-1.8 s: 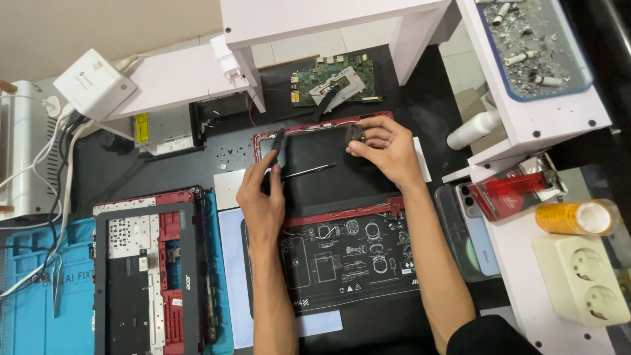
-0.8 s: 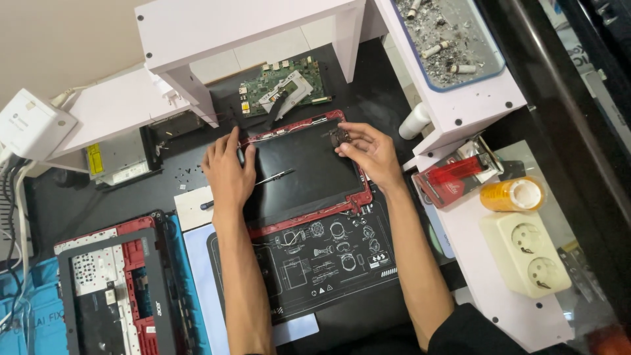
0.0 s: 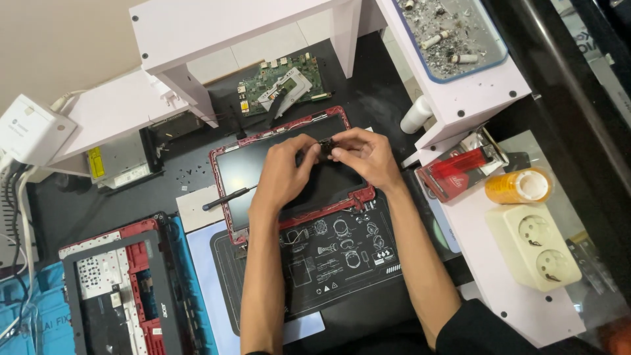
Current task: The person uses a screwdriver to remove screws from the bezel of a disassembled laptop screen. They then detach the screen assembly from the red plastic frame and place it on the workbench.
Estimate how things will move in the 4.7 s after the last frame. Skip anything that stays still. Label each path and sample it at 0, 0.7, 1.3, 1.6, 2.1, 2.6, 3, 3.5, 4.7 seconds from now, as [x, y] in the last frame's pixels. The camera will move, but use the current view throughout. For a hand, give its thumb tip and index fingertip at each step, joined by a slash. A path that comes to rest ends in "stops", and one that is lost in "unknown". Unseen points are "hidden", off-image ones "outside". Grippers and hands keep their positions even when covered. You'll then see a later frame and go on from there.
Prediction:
small metal laptop hinge: [326, 148] [327, 149] [331, 151] [334, 148] [329, 144] [331, 147] [329, 147] [321, 155] [363, 197]
left hand: [316, 147]/[316, 149] [319, 141]/[319, 140] [320, 140]/[321, 143] [321, 141]/[319, 144] [320, 143]/[312, 150] [325, 147]/[314, 154] [314, 150]/[310, 149] [313, 145]/[309, 146] [368, 174]/[365, 174]
right hand: [337, 153]/[333, 140] [334, 153]/[333, 151] [339, 153]/[337, 155] [336, 154]/[337, 146] [335, 142]/[333, 135] [337, 140]/[334, 135] [336, 142]/[330, 148] [330, 157]/[324, 149] [365, 209]/[368, 191]

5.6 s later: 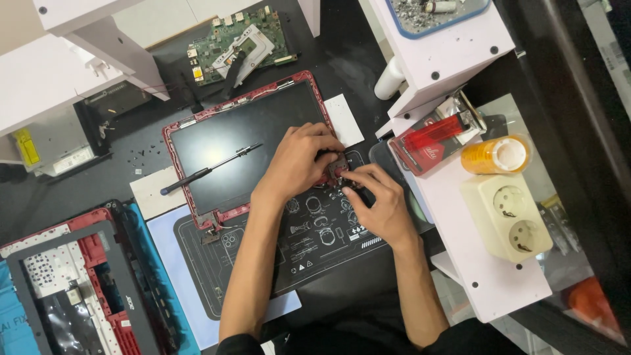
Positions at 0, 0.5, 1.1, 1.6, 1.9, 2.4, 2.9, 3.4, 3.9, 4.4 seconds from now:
left hand: [335, 158]/[339, 152] [328, 167]/[330, 153] [327, 166]/[329, 153] [326, 168]/[329, 151] [325, 169]/[328, 152] [322, 170]/[324, 154] [320, 169]/[322, 151] [263, 161]/[261, 148] [193, 184]/[188, 171] [205, 175]/[204, 164]
right hand: [346, 188]/[344, 171] [345, 191]/[343, 175] [343, 191]/[342, 172] [342, 192]/[339, 165] [342, 191]/[338, 163] [338, 191]/[333, 164] [337, 190]/[333, 162] [336, 192]/[333, 164] [330, 193]/[330, 164] [324, 195]/[332, 162]

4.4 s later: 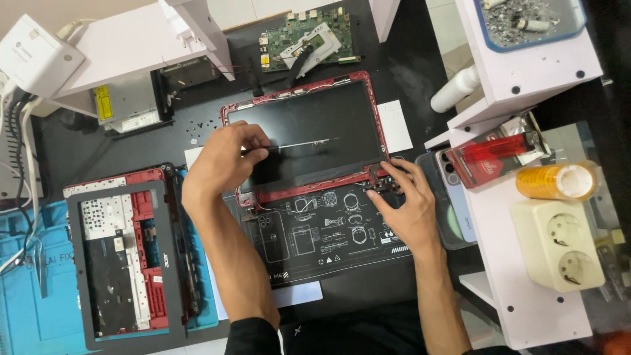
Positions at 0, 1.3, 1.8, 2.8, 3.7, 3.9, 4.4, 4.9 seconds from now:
precision screwdriver with black handle: [275, 148] [297, 150] [297, 149] [290, 147] [291, 152] [294, 152] [309, 149] [357, 142]
left hand: [262, 155]/[264, 145] [286, 151]/[288, 143] [284, 151]/[287, 144] [279, 153]/[278, 140] [280, 155]/[279, 146] [279, 158]/[279, 146] [296, 154]/[295, 141] [351, 147]/[339, 134]
right hand: [370, 193]/[385, 162] [355, 160]/[358, 149] [359, 158]/[361, 152] [369, 155]/[371, 151] [368, 153]/[371, 147] [371, 155]/[374, 141] [382, 189]/[391, 166] [382, 191]/[389, 168]

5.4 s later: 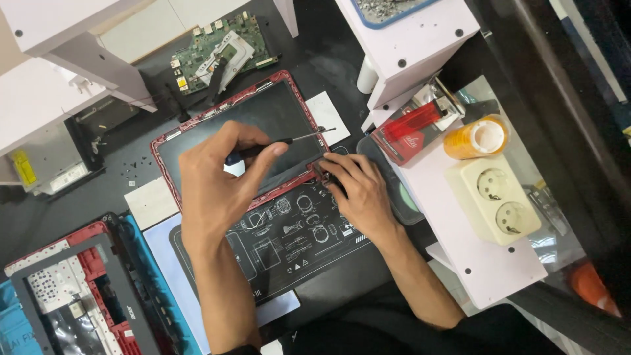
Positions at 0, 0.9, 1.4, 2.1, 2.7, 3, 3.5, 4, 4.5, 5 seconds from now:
precision screwdriver with black handle: [287, 142] [295, 152] hidden hidden hidden hidden hidden hidden hidden hidden
left hand: [282, 146]/[261, 142] [299, 143]/[280, 146] [312, 137]/[306, 127] [312, 139]/[314, 134] [331, 135]/[325, 135] [330, 132]/[327, 132] [327, 136]/[323, 134] [329, 136]/[329, 136] [320, 143]/[320, 143] [326, 141]/[326, 137]
right hand: [331, 186]/[325, 163] [332, 185]/[319, 165] [331, 187]/[322, 171] [329, 186]/[326, 173] [333, 184]/[329, 173] [335, 185]/[331, 174] [336, 184]/[332, 172] [337, 185]/[335, 174] [338, 182]/[338, 181] [336, 182]/[335, 182]

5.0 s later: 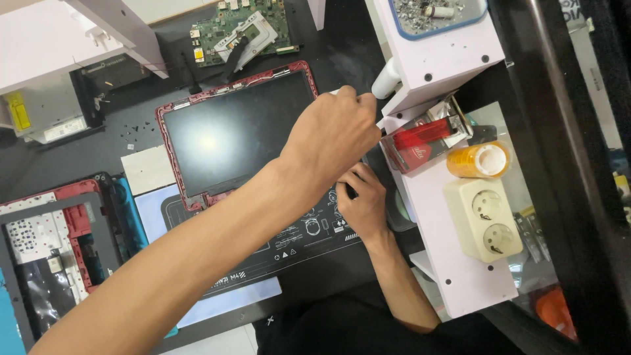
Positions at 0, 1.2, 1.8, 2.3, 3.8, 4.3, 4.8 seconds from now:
left hand: [340, 136]/[340, 132] [212, 169]/[212, 164] [214, 159]/[215, 158] [214, 159]/[216, 160] [215, 159]/[215, 161] [217, 159]/[217, 161] [205, 161]/[208, 164]
right hand: [339, 178]/[338, 178] [285, 158]/[281, 146] [287, 153]/[285, 140] [284, 152]/[283, 138] [284, 145]/[286, 138] [286, 143]/[283, 138] [290, 141]/[290, 134]

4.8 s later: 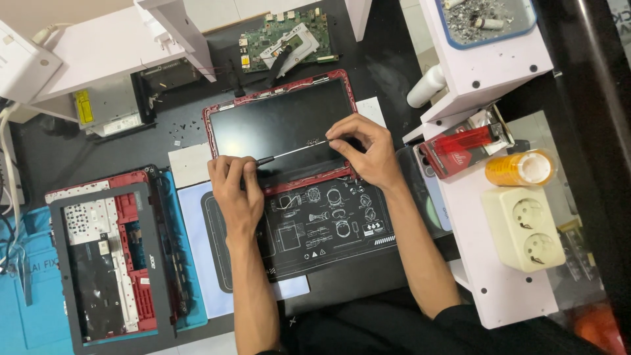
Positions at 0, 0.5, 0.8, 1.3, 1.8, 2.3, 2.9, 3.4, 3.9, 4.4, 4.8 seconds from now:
precision screwdriver with black handle: [268, 160] [266, 159] [268, 158] [284, 145] hidden hidden hidden hidden hidden hidden hidden
left hand: [251, 161]/[254, 164] [248, 161]/[250, 165] [254, 162]/[252, 160] [273, 147]/[265, 143] [332, 158]/[334, 150] [347, 159]/[349, 149] [367, 154]/[369, 134] [374, 163]/[375, 147] [364, 161]/[361, 147] [369, 167]/[370, 156] [373, 165]/[374, 148]
right hand: [332, 145]/[332, 138] [334, 142]/[335, 135] [335, 139]/[337, 133] [366, 110]/[354, 104] [361, 129]/[358, 103] stops

